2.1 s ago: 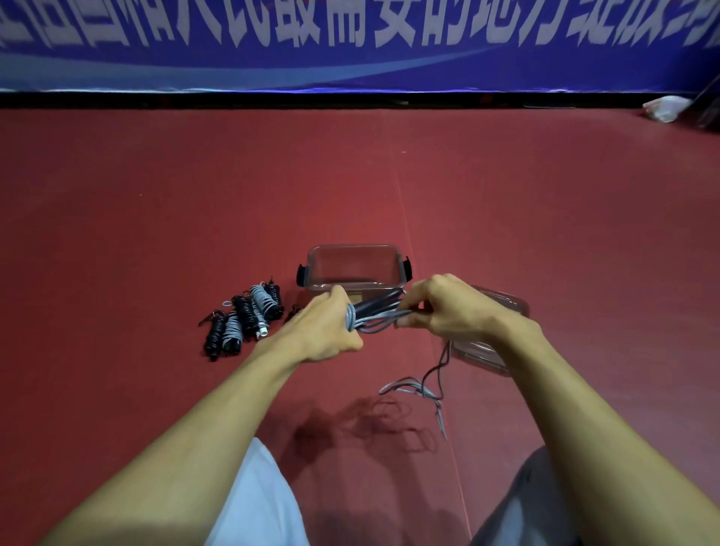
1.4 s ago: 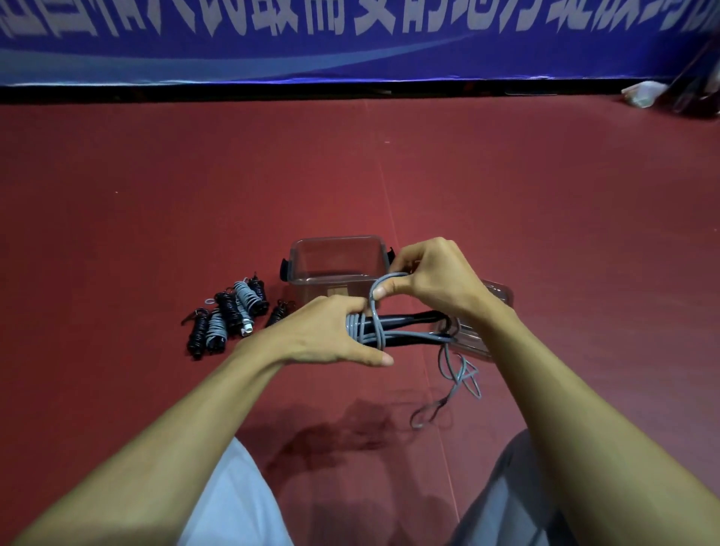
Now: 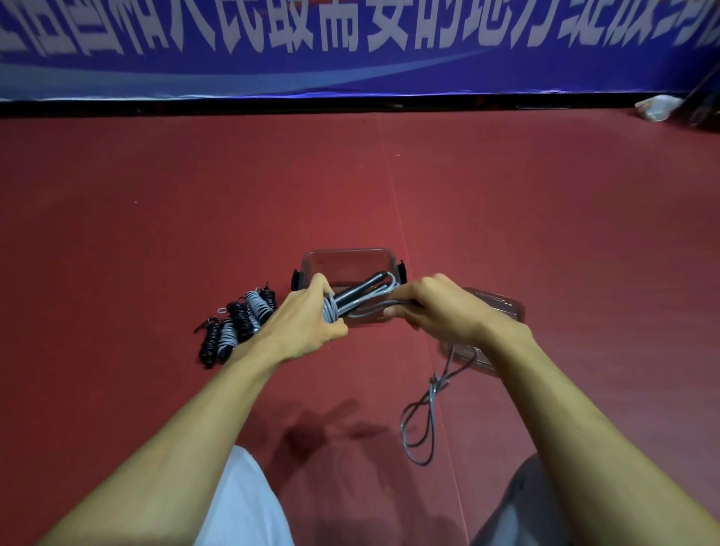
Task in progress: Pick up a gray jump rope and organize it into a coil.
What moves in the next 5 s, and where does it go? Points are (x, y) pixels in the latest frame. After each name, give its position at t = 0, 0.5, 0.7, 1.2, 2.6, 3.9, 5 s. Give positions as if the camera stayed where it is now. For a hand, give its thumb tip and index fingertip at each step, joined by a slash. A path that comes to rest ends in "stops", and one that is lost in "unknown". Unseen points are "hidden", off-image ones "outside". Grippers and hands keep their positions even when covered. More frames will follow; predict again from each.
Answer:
gray jump rope with black handles: (341, 303) (375, 344) (378, 343) (376, 287) (370, 336) (342, 310) (358, 278)
left hand: (343, 322)/(330, 302) (375, 366)/(383, 331) (408, 371)/(391, 325) (381, 301)/(384, 294) (400, 357)/(387, 319) (352, 324)/(343, 308) (372, 293)/(374, 282)
right hand: (384, 310)/(386, 317) (371, 320)/(387, 304) (376, 315)/(393, 303) (396, 289)/(403, 298) (370, 311)/(393, 305) (367, 319)/(372, 321) (403, 259)/(426, 281)

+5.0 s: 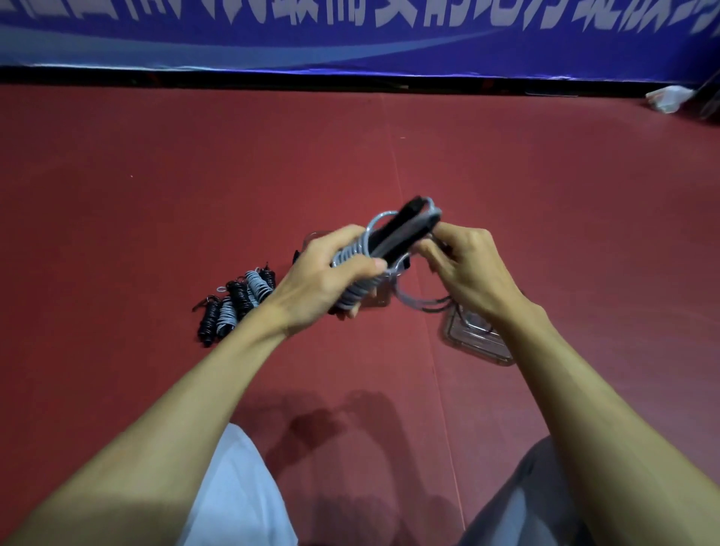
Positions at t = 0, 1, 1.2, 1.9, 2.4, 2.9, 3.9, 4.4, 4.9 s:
gray jump rope with black handles: (369, 254) (323, 249) (317, 256) (372, 314) (376, 270) (328, 252) (366, 317) (353, 267) (325, 254)
left hand: (385, 269)/(387, 259) (337, 239)/(331, 237) (335, 260)/(314, 248) (395, 340)/(385, 300) (394, 275)/(389, 280) (337, 240)/(343, 230) (401, 339)/(383, 318) (378, 262)/(362, 202) (349, 255)/(338, 238)
right hand: (416, 237)/(439, 261) (397, 303)/(411, 307) (405, 296)/(411, 303) (390, 253)/(389, 264) (416, 250)/(408, 264) (377, 265)/(409, 298) (371, 290)/(387, 282) (406, 264)/(388, 271) (390, 294)/(404, 314)

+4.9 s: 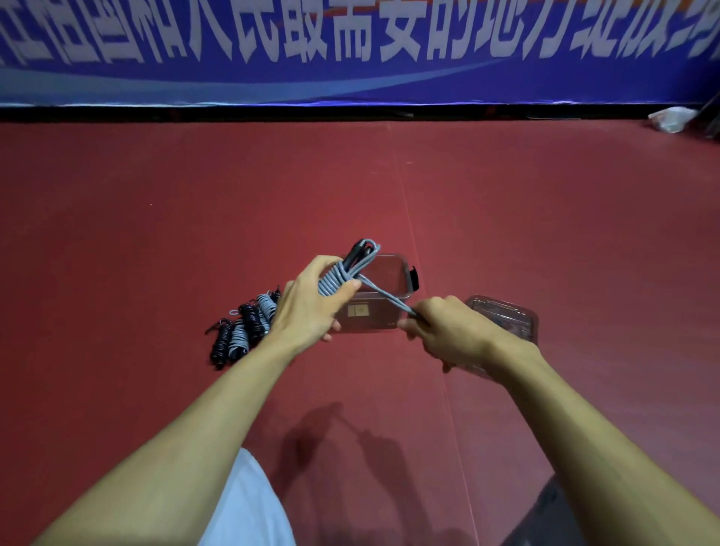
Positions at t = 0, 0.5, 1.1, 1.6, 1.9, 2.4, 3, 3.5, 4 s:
gray jump rope with black handles: (336, 279) (362, 337) (384, 301) (364, 293) (353, 304) (362, 325) (376, 312) (373, 308) (370, 304)
left hand: (359, 280)/(348, 263) (368, 353)/(367, 332) (414, 313)/(408, 316) (384, 265)/(379, 246) (370, 264)/(373, 280) (385, 279)/(385, 320) (389, 265)/(398, 312) (385, 262)/(396, 303) (384, 269)/(388, 279)
right hand: (399, 317)/(414, 337) (385, 326)/(383, 327) (422, 285)/(416, 295) (386, 315)/(392, 329) (386, 295)/(377, 298) (418, 246)/(409, 274) (441, 231)/(398, 228) (405, 262)/(417, 256) (409, 276)/(409, 268)

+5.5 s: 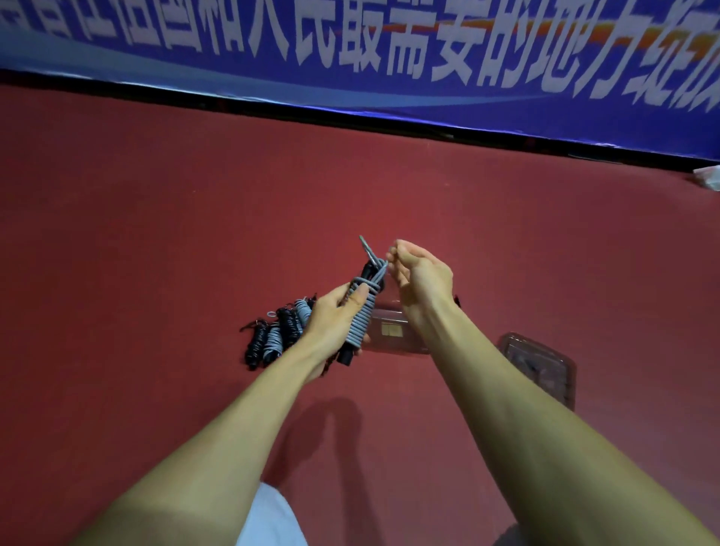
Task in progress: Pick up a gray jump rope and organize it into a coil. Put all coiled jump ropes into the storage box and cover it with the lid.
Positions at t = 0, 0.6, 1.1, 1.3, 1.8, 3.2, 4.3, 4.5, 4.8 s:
gray jump rope with black handles: (360, 312) (309, 318) (305, 337) (301, 326) (303, 282) (367, 316) stops
coiled black jump rope: hidden (327, 344) (328, 348) (323, 345) (345, 280) (389, 312) stops
coiled black jump rope: (288, 326) (288, 326) (288, 326) (288, 326) (288, 326) (288, 316) (269, 309) (288, 281) (341, 272)
gray jump rope with black handles: (305, 312) (305, 312) (305, 312) (305, 312) (305, 312) (305, 312) (302, 313) (315, 281) (367, 269)
left hand: (368, 286)/(373, 291) (316, 313)/(304, 306) (310, 334)/(313, 331) (308, 320)/(303, 318) (313, 288)/(313, 282) (294, 320)/(292, 316) (281, 314)/(288, 323) (295, 287)/(301, 298) (350, 276)/(348, 288)
right hand: (395, 253)/(393, 245) (334, 327)/(332, 328) (314, 352)/(335, 355) (314, 353)/(320, 354) (337, 291)/(339, 291) (329, 318)/(325, 316) (309, 320)/(310, 319) (328, 294)/(328, 290) (379, 280)/(378, 280)

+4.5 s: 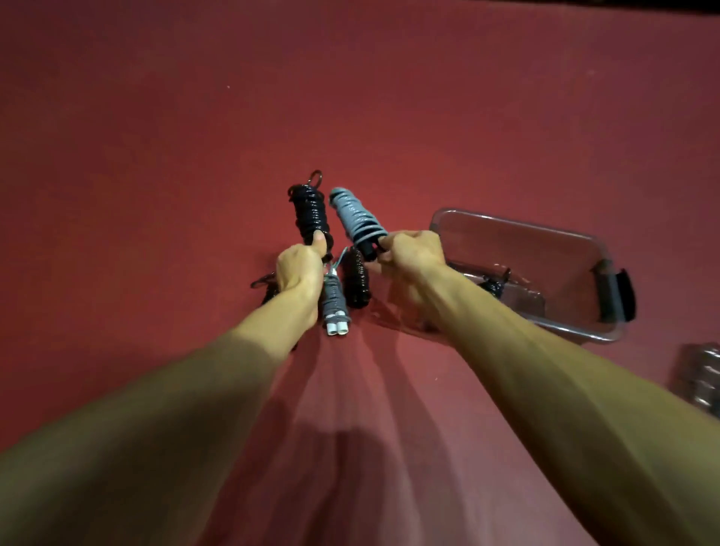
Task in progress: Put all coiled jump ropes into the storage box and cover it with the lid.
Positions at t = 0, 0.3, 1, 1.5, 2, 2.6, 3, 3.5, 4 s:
coiled black jump rope: (312, 220) (409, 208) (496, 266) (466, 285) stops
gray jump rope with black handles: (358, 222) (456, 206) (515, 276) (525, 298) stops
gray jump rope with black handles: (291, 309) (291, 309) (291, 309) (291, 309) (296, 306) (312, 318) (302, 308) (292, 304) (266, 256)
gray jump rope with white handles: (334, 303) (334, 303) (334, 303) (334, 303) (334, 303) (330, 303) (326, 303) (325, 306) (323, 269)
left hand: (319, 233)/(328, 254) (421, 221)/(413, 245) (515, 271)/(496, 284) (415, 264)/(429, 257) (288, 318)/(278, 307) (326, 335)/(311, 340) (311, 325)/(307, 328) (297, 316)/(287, 320) (273, 275)/(267, 277)
right hand: (377, 251)/(376, 244) (481, 235)/(480, 235) (547, 288)/(542, 297) (494, 263)/(478, 252) (347, 307)/(348, 313) (345, 321)/(350, 327) (334, 317)/(347, 319) (325, 331)/(340, 333) (328, 298)/(335, 296)

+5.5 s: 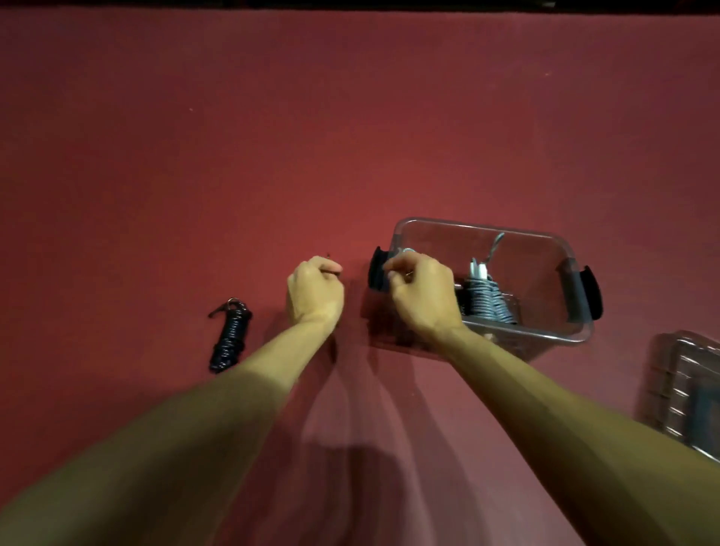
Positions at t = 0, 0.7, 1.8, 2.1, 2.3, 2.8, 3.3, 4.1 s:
coiled black jump rope: (231, 338) (230, 335) (409, 249) (448, 268) (451, 285) (451, 292) stops
coiled black jump rope: hidden (317, 287) (462, 263) (493, 290) (495, 304) (509, 309) (524, 314) (524, 314)
clear plastic box lid: (695, 400) (695, 400) (695, 400) (695, 400) (695, 400) (695, 400) (695, 400) outside
left hand: (320, 280)/(344, 269) (243, 357)/(220, 350) (421, 264)/(399, 256) (458, 284)/(443, 282) (444, 289)/(434, 286) (438, 316)/(445, 302) (574, 422)/(584, 411) (590, 362)/(631, 359)
right hand: (396, 275)/(384, 270) (310, 315)/(315, 308) (451, 283)/(458, 281) (493, 303)/(496, 296) (502, 305)/(486, 299) (517, 328)/(500, 324) (649, 451)/(645, 444) (718, 401)/outside

